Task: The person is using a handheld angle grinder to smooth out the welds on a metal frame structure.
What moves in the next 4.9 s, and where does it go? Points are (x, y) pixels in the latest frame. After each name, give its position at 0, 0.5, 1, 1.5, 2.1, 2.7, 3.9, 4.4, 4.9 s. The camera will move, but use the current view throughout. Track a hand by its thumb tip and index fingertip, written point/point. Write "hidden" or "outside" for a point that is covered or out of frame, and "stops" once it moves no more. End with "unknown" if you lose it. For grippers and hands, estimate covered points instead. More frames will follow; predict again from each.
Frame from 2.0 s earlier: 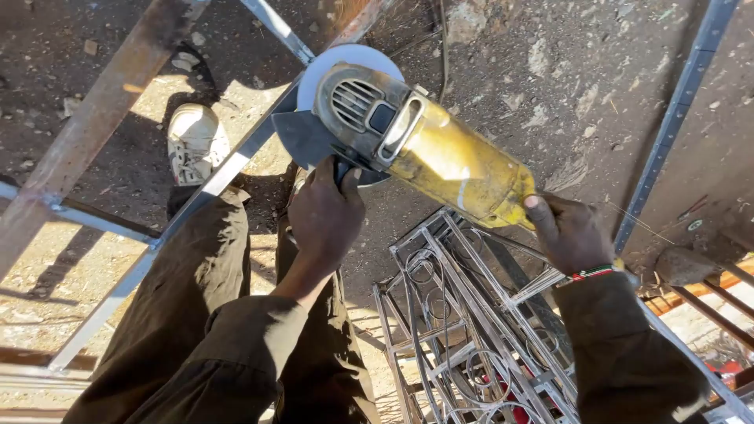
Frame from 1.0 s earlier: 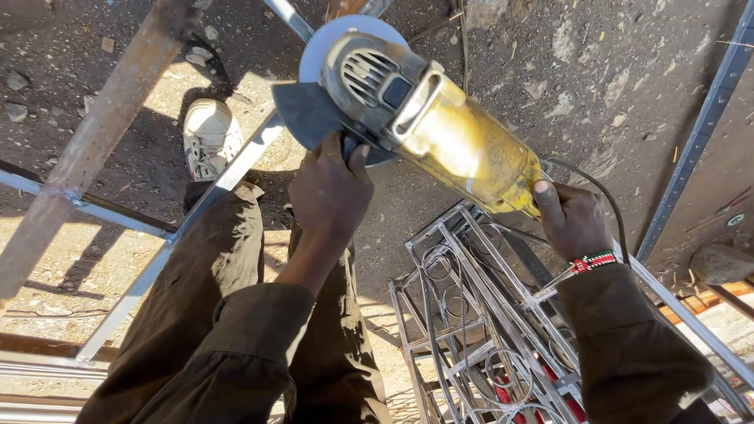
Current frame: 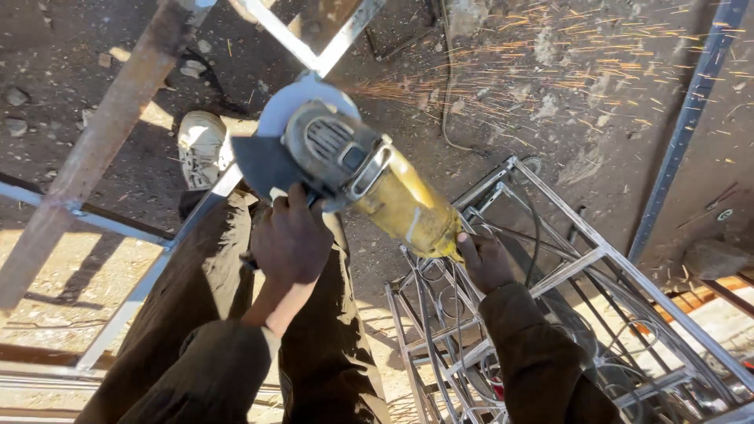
yellow angle grinder: (363, 177) (369, 171) (381, 157) (372, 144) (374, 106) (358, 152) (269, 249) (245, 147) (192, 212)
left hand: (326, 202)/(301, 200) (324, 197)/(302, 185) (337, 180)/(316, 164) (323, 157)/(302, 142) (312, 44)/(299, 59) (290, 179)/(291, 181) (224, 310)/(225, 314) (157, 155)/(162, 163) (156, 238)/(144, 245)
right hand: (463, 235)/(464, 257) (466, 230)/(470, 258) (468, 226)/(474, 254) (454, 222)/(450, 256) (432, 184)/(398, 230) (448, 229)/(438, 243) (387, 249)/(393, 249) (340, 237)/(342, 259) (316, 260)/(322, 260)

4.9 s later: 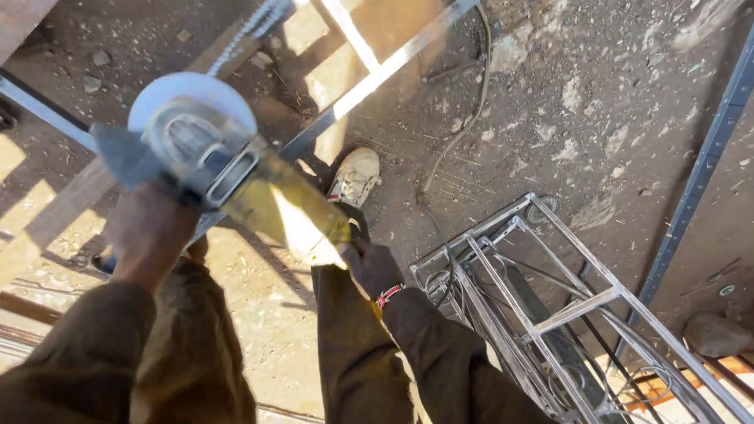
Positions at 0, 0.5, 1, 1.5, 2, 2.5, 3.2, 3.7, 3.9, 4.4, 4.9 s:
yellow angle grinder: (236, 179) (284, 151) (207, 229) (207, 220) (212, 213) (193, 202) (162, 200) (57, 149) (60, 139) (57, 136) (69, 119)
left hand: (200, 194)/(184, 201) (208, 163)/(207, 165) (150, 292)/(156, 293) (151, 281)/(166, 291) (153, 272)/(162, 278) (138, 260)/(150, 261) (117, 258)/(131, 266) (35, 228)/(54, 231) (33, 221)/(47, 220) (32, 219)/(41, 216) (38, 205)/(47, 197)
right hand: (341, 247)/(343, 252) (382, 230)/(374, 249) (318, 247)/(328, 250) (319, 234)/(347, 231) (331, 233)/(351, 228) (312, 230)/(329, 225) (274, 215)/(299, 210) (187, 154)/(247, 178) (191, 157)/(257, 186) (189, 148)/(242, 184) (208, 153)/(259, 191)

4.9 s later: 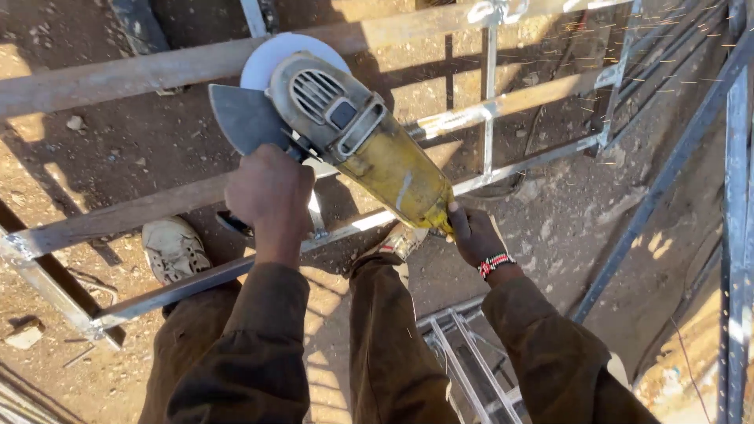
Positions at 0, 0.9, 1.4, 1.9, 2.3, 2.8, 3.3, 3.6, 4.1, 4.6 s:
yellow angle grinder: (356, 135) (340, 156) (328, 140) (336, 3) (318, 5) (313, 4) outside outside outside outside
left hand: (285, 184)/(282, 178) (269, 204)/(270, 205) (266, 192)/(257, 195) (278, 39)/(274, 42) (239, 9)/(234, 13) (241, 15)/(225, 20) outside outside outside outside
right hand: (453, 202)/(450, 235) (440, 209)/(443, 240) (433, 201)/(435, 232) (463, 65)/(460, 109) (437, 96)/(441, 152) (434, 102)/(429, 157) (383, 110)/(377, 161) (366, 115)/(350, 168) (357, 97)/(379, 157) (333, 122)/(333, 184)

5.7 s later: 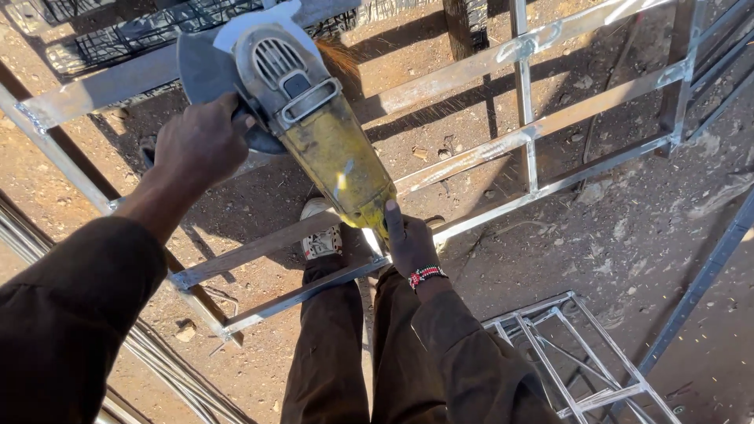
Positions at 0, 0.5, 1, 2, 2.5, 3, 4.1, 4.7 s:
yellow angle grinder: (309, 113) (296, 108) (302, 94) (406, 290) (409, 322) (407, 325) (425, 325) (424, 331)
left hand: (244, 123)/(248, 116) (232, 105)/(229, 105) (238, 87)/(230, 88) (367, 303)/(361, 295) (379, 339)/(367, 322) (370, 353)/(362, 334) (393, 342)/(384, 330) (392, 341)/(382, 331)
right hand: (390, 204)/(394, 246) (372, 204)/(367, 240) (368, 197)/(369, 239) (459, 341)/(457, 358) (460, 373)/(451, 387) (473, 373)/(471, 396) (486, 371)/(487, 389) (496, 373)/(494, 393)

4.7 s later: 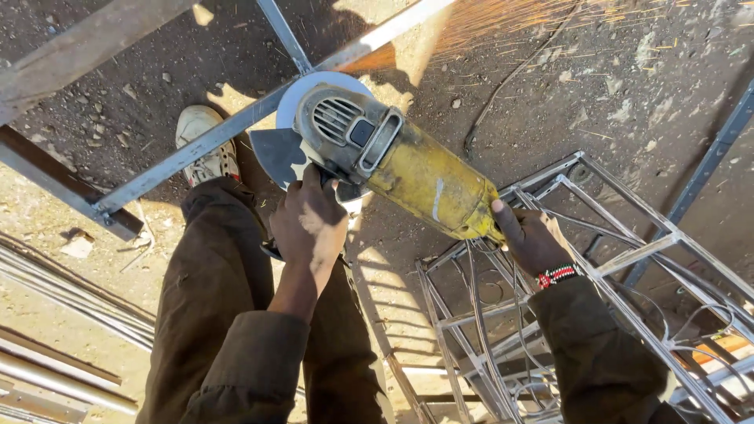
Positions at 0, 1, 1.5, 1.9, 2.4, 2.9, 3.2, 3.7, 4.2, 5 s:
yellow angle grinder: (383, 155) (370, 150) (368, 156) (366, 158) (363, 133) (338, 58) (335, 77) (188, 77) (40, 147) (8, 99)
left hand: (328, 163)/(312, 156) (319, 166)/(298, 144) (316, 174)/(297, 151) (315, 176)/(298, 152) (310, 159)/(291, 136) (281, 97)/(258, 68) (285, 130)/(260, 104) (151, 153)/(138, 145) (67, 221)/(78, 228) (71, 180)/(71, 194)
right hand: (497, 206)/(496, 240) (439, 222)/(430, 237) (447, 231)/(440, 260) (445, 235)/(441, 263) (454, 208)/(444, 227) (450, 134)/(452, 163) (455, 127)/(461, 157) (354, 105)/(385, 131) (164, 100)/(235, 102) outside

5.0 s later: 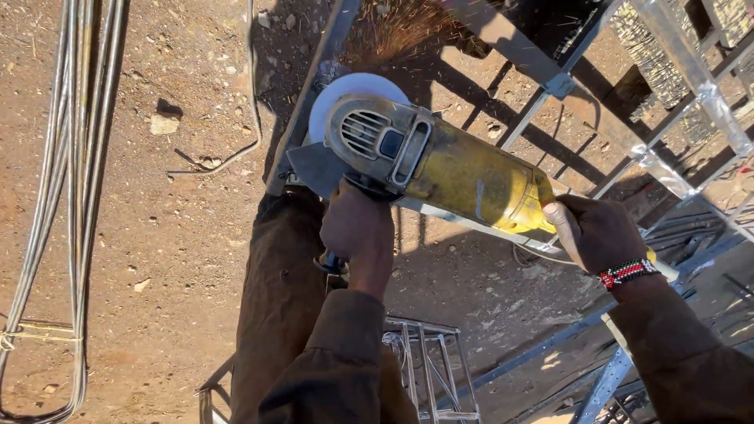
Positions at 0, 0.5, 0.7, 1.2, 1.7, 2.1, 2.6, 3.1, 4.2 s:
yellow angle grinder: (422, 158) (427, 144) (438, 127) (440, 115) (441, 107) (441, 108) (444, 107) (456, 101) (430, 119)
left hand: (368, 190)/(357, 193) (383, 189)/(380, 196) (396, 177)/(378, 181) (390, 166)/(386, 171) (386, 161)/(388, 161) (384, 160)/(389, 160) (384, 164)/(388, 161) (391, 153)/(398, 157) (377, 167)/(386, 178)
right hand: (549, 207)/(555, 222) (571, 156)/(578, 170) (574, 143)/(574, 148) (580, 130)/(596, 151) (587, 119)/(602, 135) (585, 127)/(599, 150) (591, 126)/(608, 159) (599, 125)/(614, 155) (570, 127)/(577, 142)

